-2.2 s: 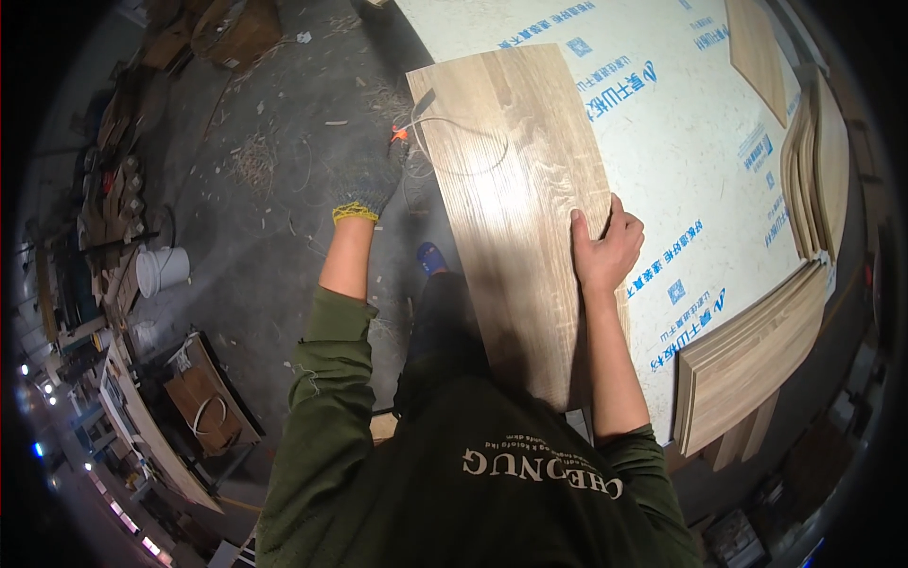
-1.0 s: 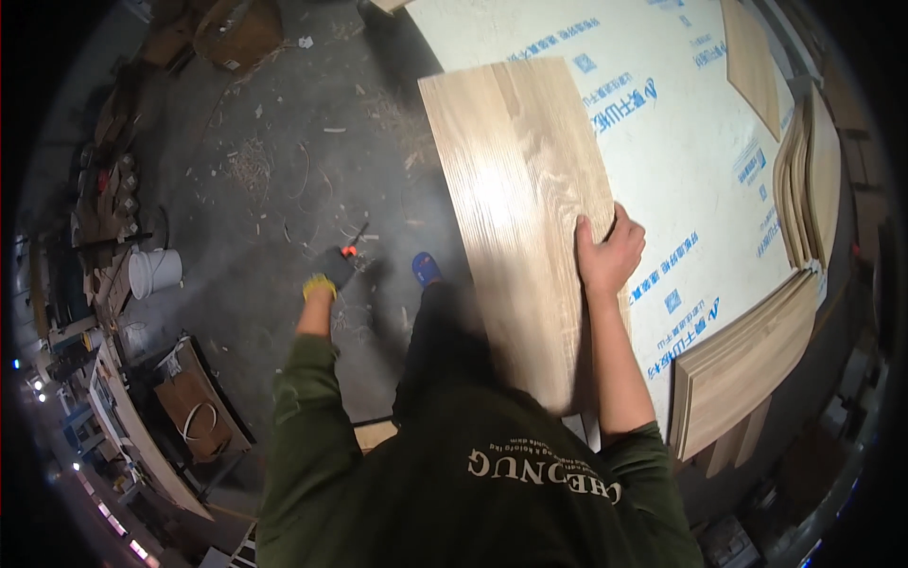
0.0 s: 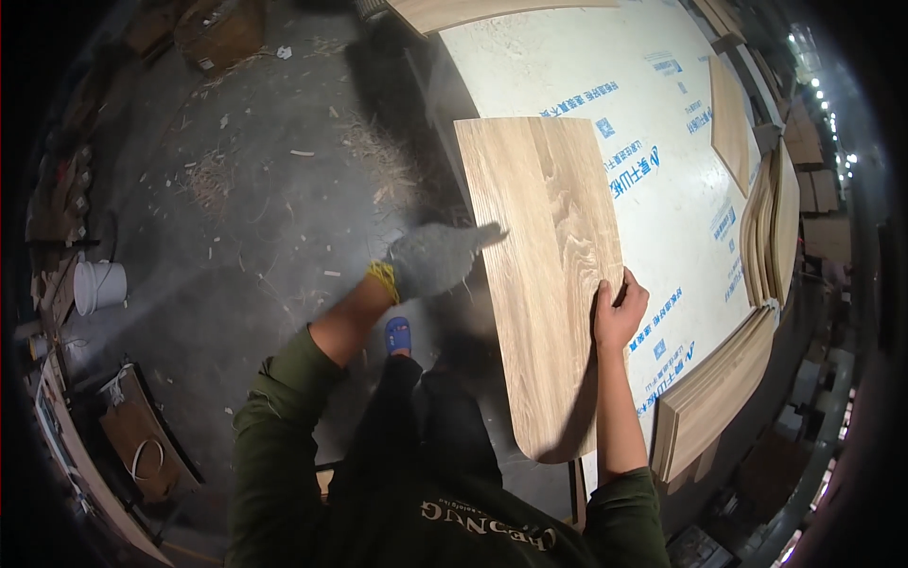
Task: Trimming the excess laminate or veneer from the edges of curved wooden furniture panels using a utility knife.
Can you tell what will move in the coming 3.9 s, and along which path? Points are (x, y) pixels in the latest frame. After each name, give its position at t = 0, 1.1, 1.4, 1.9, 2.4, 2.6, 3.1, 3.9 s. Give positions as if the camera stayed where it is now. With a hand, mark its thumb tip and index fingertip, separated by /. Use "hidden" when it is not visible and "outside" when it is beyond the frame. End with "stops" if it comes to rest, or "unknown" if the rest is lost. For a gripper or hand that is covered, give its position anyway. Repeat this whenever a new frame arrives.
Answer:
curved wood-grain panel: (550, 277) (543, 267) (544, 271) (543, 271) (539, 269) (537, 271) (534, 269) (527, 263)
orange utility knife: (443, 250) (427, 137) (437, 133) (429, 182) (437, 255) (448, 362) (432, 158) (413, 211)
left hand: (459, 254)/(493, 230) (434, 131)/(441, 106) (446, 129)/(450, 106) (436, 168)/(445, 149) (478, 268)/(474, 250) (482, 356)/(489, 342) (445, 126)/(441, 104) (450, 195)/(447, 189)

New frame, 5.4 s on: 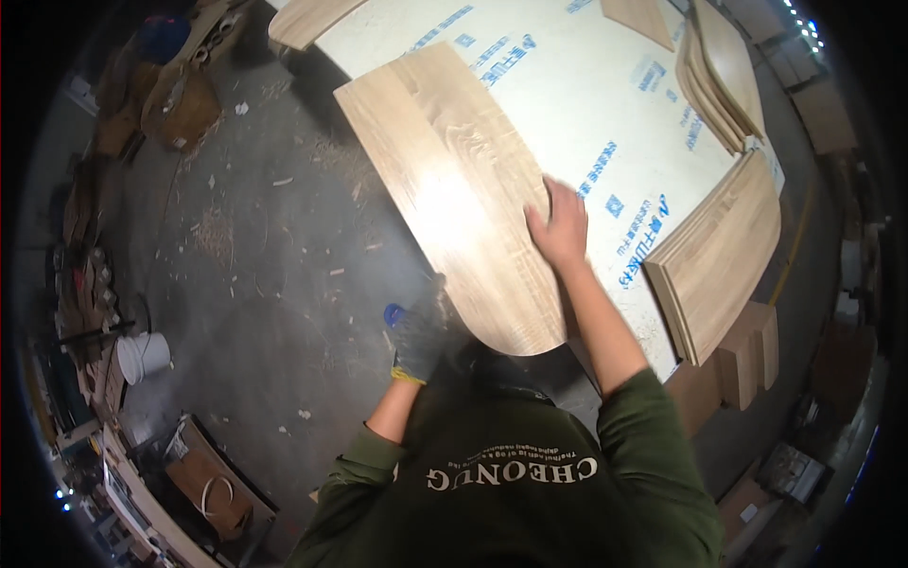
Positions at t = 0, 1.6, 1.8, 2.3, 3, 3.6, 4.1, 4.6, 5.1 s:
curved wood-grain panel: (461, 192) (505, 175) (496, 170) (462, 141) (453, 129) (445, 119) stops
orange utility knife: (430, 312) (392, 272) (421, 343) (353, 212) (328, 229) (391, 286) (436, 286) (392, 282) (379, 238)
left hand: (449, 309)/(446, 286) (429, 248)/(449, 229) (432, 324)/(430, 302) (371, 185)/(379, 164) (350, 203)/(358, 180) (394, 284)/(382, 263) (463, 250)/(463, 228) (416, 233)/(412, 212) (381, 203)/(374, 201)
right hand: (532, 210)/(551, 181) (532, 254)/(564, 210) (527, 250)/(559, 207) (496, 226)/(498, 176) unknown

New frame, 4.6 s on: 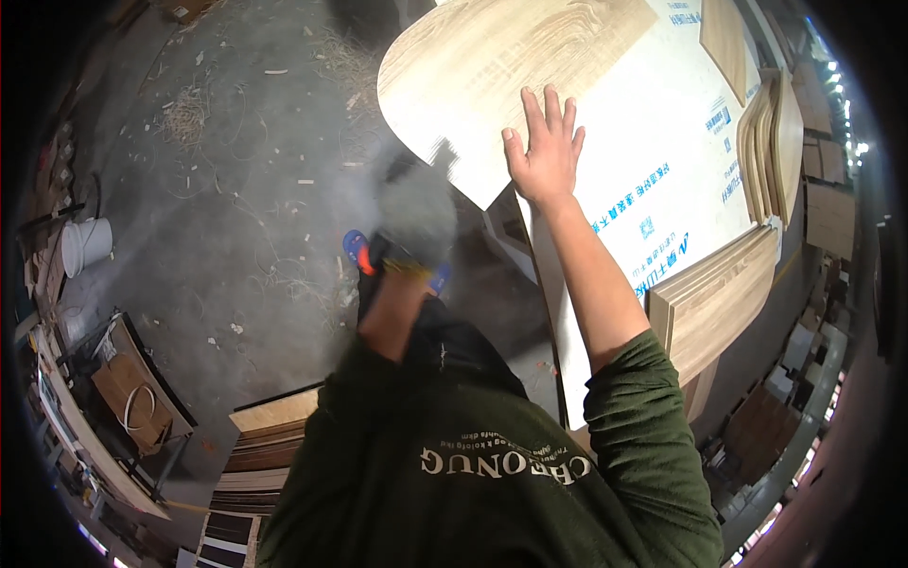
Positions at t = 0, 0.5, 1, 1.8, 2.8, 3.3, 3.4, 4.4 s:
curved wood-grain panel: (508, 68) (511, 62) (515, 57) (536, 42) (548, 104) (543, 167) stops
orange utility knife: (390, 227) (383, 168) (414, 336) (291, 253) (399, 89) (432, 169) (438, 178) (417, 261)
left hand: (435, 178)/(439, 152) (401, 129)/(390, 123) (437, 278)/(434, 257) (285, 221)/(296, 223) (424, 86)/(442, 63) (440, 169)/(455, 143) (452, 172)/(470, 147) (456, 249)/(481, 220)

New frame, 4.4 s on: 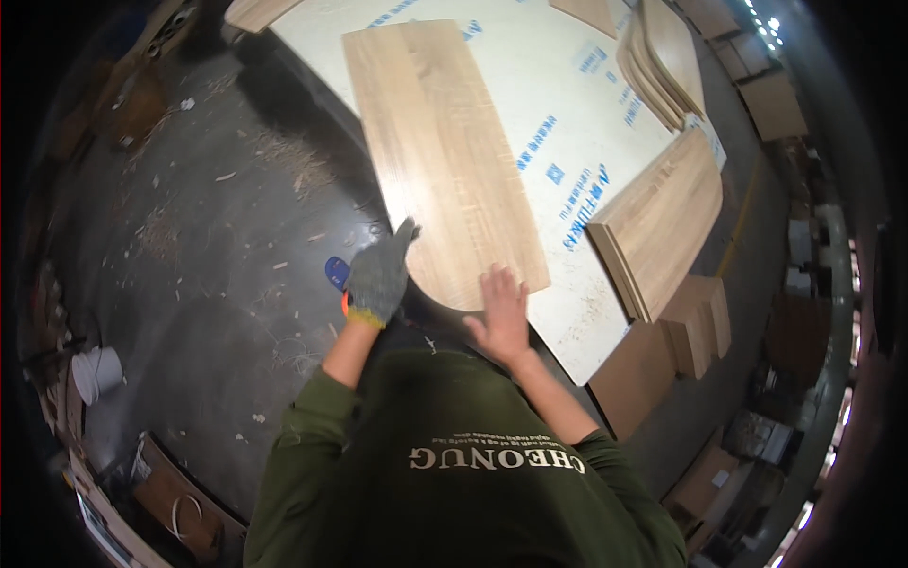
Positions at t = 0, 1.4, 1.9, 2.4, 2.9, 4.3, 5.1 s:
curved wood-grain panel: (447, 163) (444, 175) (442, 170) (452, 195) (467, 209) (351, 255) (416, 123)
orange utility knife: (369, 277) (326, 372) (297, 212) (358, 245) (288, 216) (266, 380) (301, 276)
left hand: (396, 256)/(408, 224) (312, 331)/(321, 331) (302, 200)/(298, 181) (378, 226)/(387, 203) (283, 161)/(290, 160) (240, 344)/(243, 354) (304, 214)/(301, 231)
right hand: (466, 320)/(485, 275) (346, 174)/(339, 131) (355, 146)/(370, 110) (517, 318)/(552, 283) (482, 335)/(483, 281) (458, 113)/(465, 114) (432, 269)/(411, 273)

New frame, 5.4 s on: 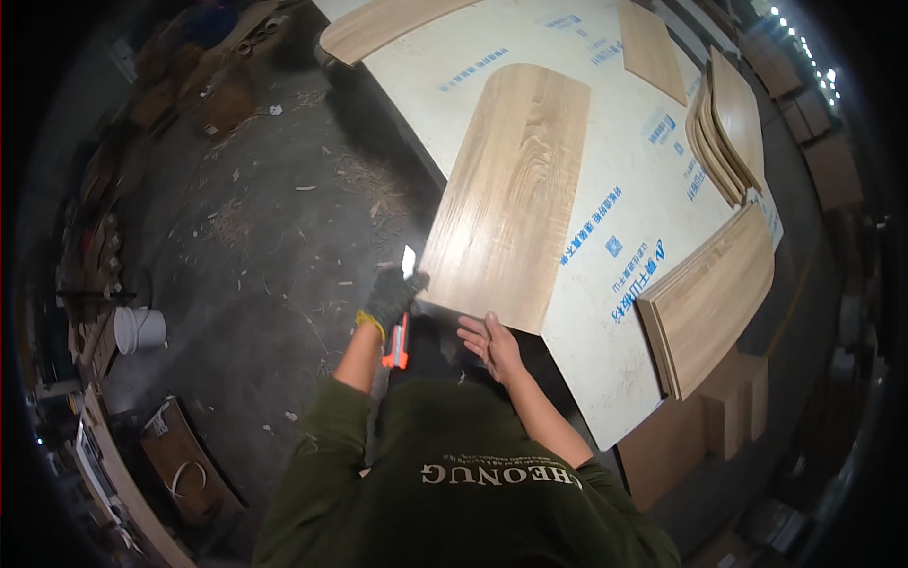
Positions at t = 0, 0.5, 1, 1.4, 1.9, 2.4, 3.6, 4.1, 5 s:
curved wood-grain panel: (514, 192) (514, 206) (497, 178) (500, 184) (496, 186) stops
orange utility knife: (402, 315) (394, 393) (383, 314) (413, 312) (406, 312) (404, 314) (405, 278) (409, 254) (414, 208)
left hand: (432, 278)/(413, 290) (404, 390)/(400, 382) (392, 323)/(377, 296) (411, 321)/(406, 296) (406, 319)/(400, 294) (403, 322)/(397, 295) (402, 288)/(399, 264) (406, 262)/(404, 245) (413, 210)/(410, 197)
right hand: (489, 312)/(469, 316) (427, 321)/(422, 310) (439, 269)/(416, 268) (452, 266)/(427, 263) (447, 266)/(423, 265) (447, 266)/(425, 265) (445, 270)/(423, 271) (445, 274)/(423, 273) (444, 280)/(423, 275)

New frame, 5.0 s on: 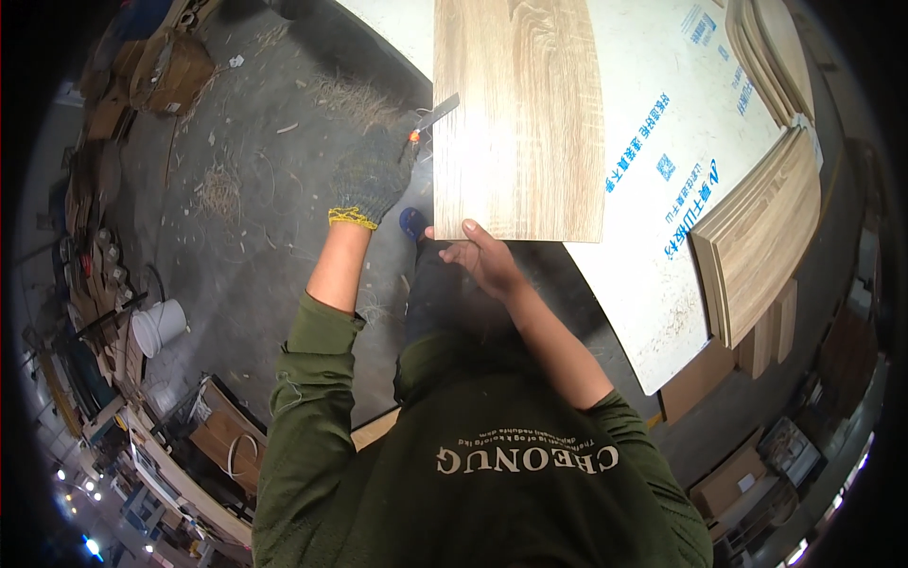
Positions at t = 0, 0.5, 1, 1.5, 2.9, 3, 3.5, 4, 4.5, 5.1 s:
curved wood-grain panel: (516, 102) (519, 104) (528, 150) (530, 165) (562, 186) (562, 186) (510, 174) stops
orange utility knife: (416, 136) (417, 87) (428, 185) (430, 191) (426, 196) (424, 196) (381, 206) (375, 199) (362, 185) (346, 159)
left hand: (415, 140)/(408, 123) (417, 89)/(410, 72) (428, 187)/(421, 166) (429, 199)/(422, 172) (422, 205)/(412, 180) (422, 205)/(412, 180) (384, 214)/(368, 194) (376, 207)/(363, 193) (362, 190)/(350, 175) (346, 163)/(337, 152)
right hand: (465, 219)/(440, 215) (470, 221)/(444, 212) (532, 313)/(511, 319) (533, 336)/(514, 338) (643, 318)/(639, 314) (641, 273)/(641, 263) (503, 106)/(546, 83) (504, 106)/(545, 82) (505, 107)/(546, 82) (509, 110)/(549, 87)

